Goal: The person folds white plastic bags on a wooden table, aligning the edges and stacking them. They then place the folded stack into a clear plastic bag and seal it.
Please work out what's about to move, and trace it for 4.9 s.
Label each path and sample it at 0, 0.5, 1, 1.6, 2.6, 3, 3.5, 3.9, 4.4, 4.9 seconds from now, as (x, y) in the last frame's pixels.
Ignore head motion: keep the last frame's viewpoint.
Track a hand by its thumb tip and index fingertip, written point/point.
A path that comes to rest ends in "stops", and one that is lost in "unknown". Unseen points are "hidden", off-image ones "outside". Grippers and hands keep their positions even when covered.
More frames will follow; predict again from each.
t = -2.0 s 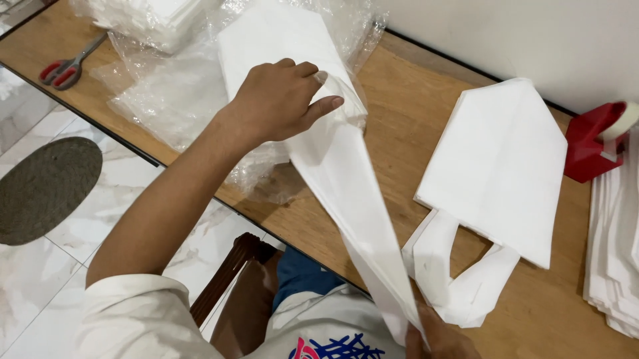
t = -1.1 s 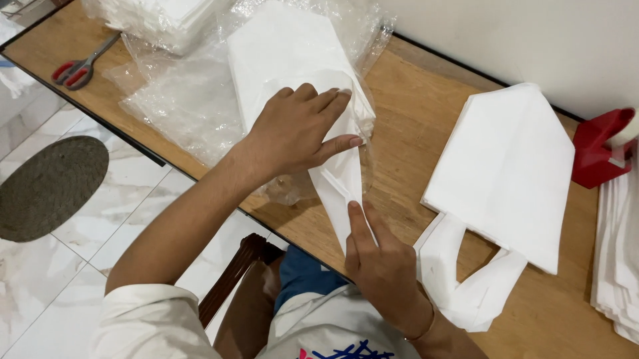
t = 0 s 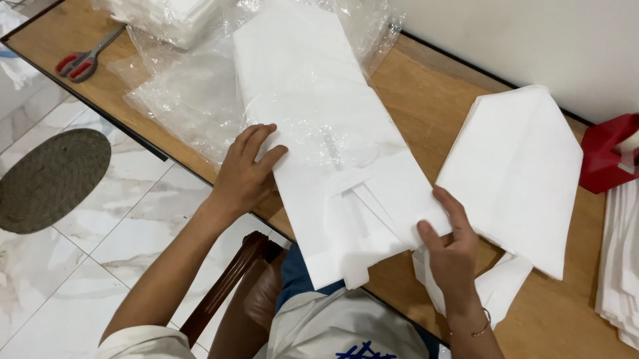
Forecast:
folded white bags: (344, 179) (322, 173) (339, 183) (348, 196) (306, 101) (301, 87) (299, 73) (298, 67) (294, 59) (299, 65)
left hand: (263, 164)/(281, 149) (258, 163)/(263, 141) (227, 164)/(225, 157) (224, 159)/(233, 156) (292, 172)/(292, 164) (302, 162)/(286, 143) (277, 144)/(282, 138) (279, 127)/(279, 104) (299, 119)/(309, 68) (296, 92)/(300, 78)
right hand: (424, 224)/(436, 193) (395, 228)/(382, 223) (419, 224)/(404, 214) (447, 228)/(430, 211) (370, 159)/(377, 132) (366, 138)/(373, 104) (354, 124)/(375, 95) (347, 133)/(357, 108) (329, 94)/(339, 38) (360, 137)/(352, 114)

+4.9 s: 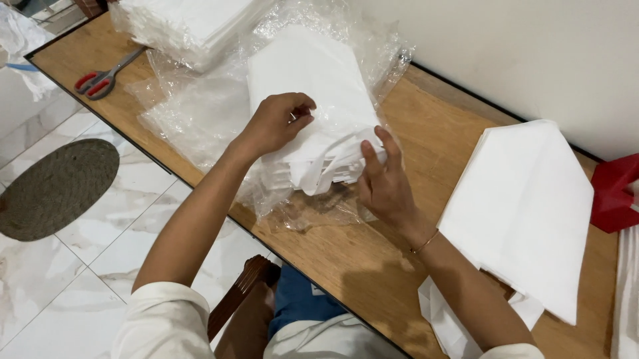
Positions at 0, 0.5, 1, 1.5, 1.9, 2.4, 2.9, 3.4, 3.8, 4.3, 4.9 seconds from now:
folded white bags: hidden hidden hidden hidden hidden hidden hidden (532, 205) (532, 209) (528, 217) (568, 200)
left hand: (308, 120)/(312, 107) (321, 122)/(327, 119) (307, 146)/(312, 141) (298, 205)/(293, 167) (269, 192)/(272, 186) (268, 196)/(264, 193) (279, 204)/(273, 202) (443, 266)/(457, 240) (470, 270)/(476, 237) (434, 253)/(463, 242) (502, 206)/(528, 206)
right hand: (369, 167)/(363, 146) (341, 143)/(338, 124) (303, 187)/(310, 153) (314, 193)/(320, 154) (315, 196)/(319, 159) (321, 199)/(325, 163) (334, 218)/(333, 176) (529, 266)/(542, 245) (527, 285)/(542, 267) (532, 289)/(539, 269) (585, 293)/(604, 276)

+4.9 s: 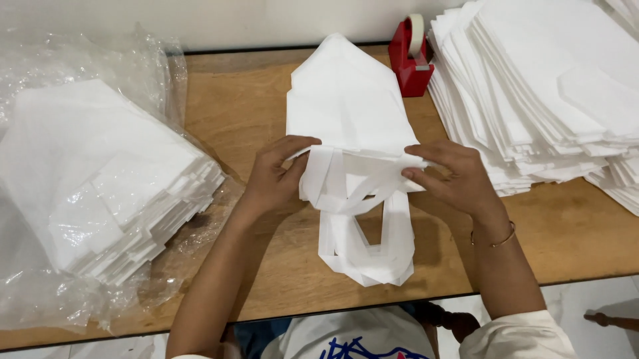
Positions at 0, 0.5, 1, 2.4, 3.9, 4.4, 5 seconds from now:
folded white bags: (346, 112) (351, 110) (428, 92) (331, 117) (322, 152) (291, 168) (325, 202)
clear plastic bag of white bags: (105, 179) (105, 179) (105, 179) (105, 179) (105, 179) (105, 179) (91, 184)
left hand: (306, 152)/(321, 139) (335, 145)/(341, 141) (379, 196)/(379, 174) (365, 178)/(379, 133) (284, 133)/(268, 127) (175, 263)/(183, 253) (85, 231)/(112, 194)
right hand: (406, 174)/(405, 153) (414, 170)/(426, 148) (446, 157)/(459, 146) (395, 171)/(394, 144) (407, 175)/(402, 151) (394, 206)/(397, 193) (441, 255)/(432, 238)

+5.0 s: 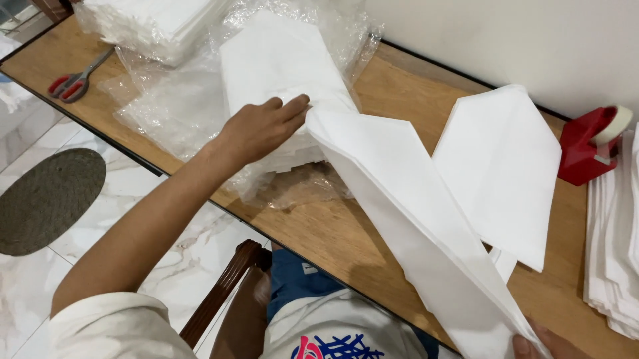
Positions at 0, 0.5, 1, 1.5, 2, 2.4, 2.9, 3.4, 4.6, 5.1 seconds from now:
folded white bags: (424, 219) (373, 204) (329, 162) (314, 138) (333, 186) (349, 194) (355, 195) (355, 194) (321, 195) (318, 184)
left hand: (267, 123)/(302, 109) (288, 86)/(306, 92) (291, 92)/(304, 97) (287, 95)/(307, 94) (265, 141)/(266, 104) (276, 213)/(256, 143) (248, 170)/(237, 152) (232, 168)/(220, 165) (243, 206)/(276, 176) (299, 122)/(303, 116)
right hand: (516, 336)/(510, 316) (440, 313)/(441, 284) (361, 254)/(363, 230) (343, 205)/(339, 188) (404, 205)/(411, 182) (443, 210)/(451, 195) (448, 207)/(458, 194) (447, 208)/(456, 196) (376, 243)/(353, 248) (377, 224)/(356, 228)

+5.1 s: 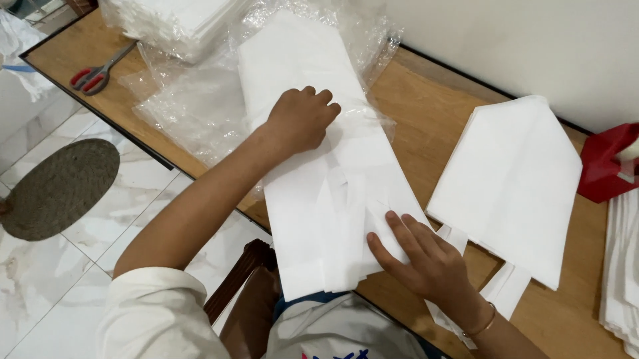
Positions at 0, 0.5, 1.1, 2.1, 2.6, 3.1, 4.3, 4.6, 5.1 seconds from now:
folded white bags: (334, 189) (314, 141) (300, 89) (301, 79) hidden hidden hidden hidden hidden
clear plastic bag of white bags: (303, 90) (304, 91) (299, 91) (301, 91) (300, 90) (297, 93) (317, 109) (321, 118) (326, 121)
left hand: (315, 125)/(320, 119) (317, 111)/(325, 107) (304, 163)/(307, 143) (273, 192)/(244, 160) (252, 190)/(239, 143) (246, 76)/(236, 81) (252, 51)/(233, 46) (263, 42)/(255, 40) (250, 37)/(247, 29)
right hand: (393, 232)/(372, 236) (347, 187)/(331, 175) (321, 146)/(319, 114) (323, 177)/(322, 162) (370, 135)/(370, 118) (350, 71)/(342, 75) (361, 35)/(363, 30) (358, 24)/(362, 18) (370, 26)/(371, 21)

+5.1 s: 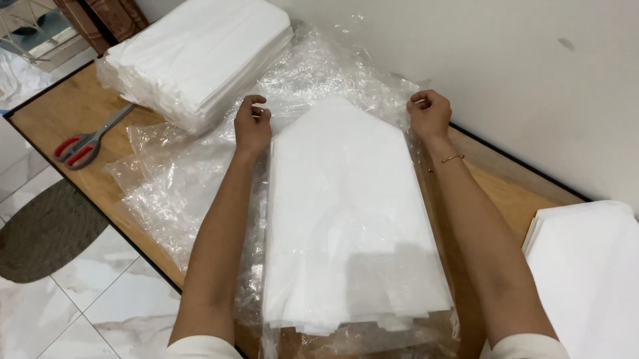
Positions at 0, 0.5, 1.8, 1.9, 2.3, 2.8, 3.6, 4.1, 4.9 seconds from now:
clear plastic bag of white bags: (349, 214) (348, 218) (347, 239) (348, 246) (351, 273) (353, 261) (364, 278) (366, 281) (359, 272)
left hand: (266, 114)/(264, 105) (271, 104)/(263, 93) (263, 228)/(260, 215) (259, 244)/(248, 222) outside outside (393, 352)/outside (404, 350)/(403, 349) outside/(386, 321)
right hand: (410, 105)/(412, 99) (394, 109)/(400, 98) (429, 261)/(429, 230) (439, 272)/(445, 233) (425, 347)/(423, 341) outside outside outside outside

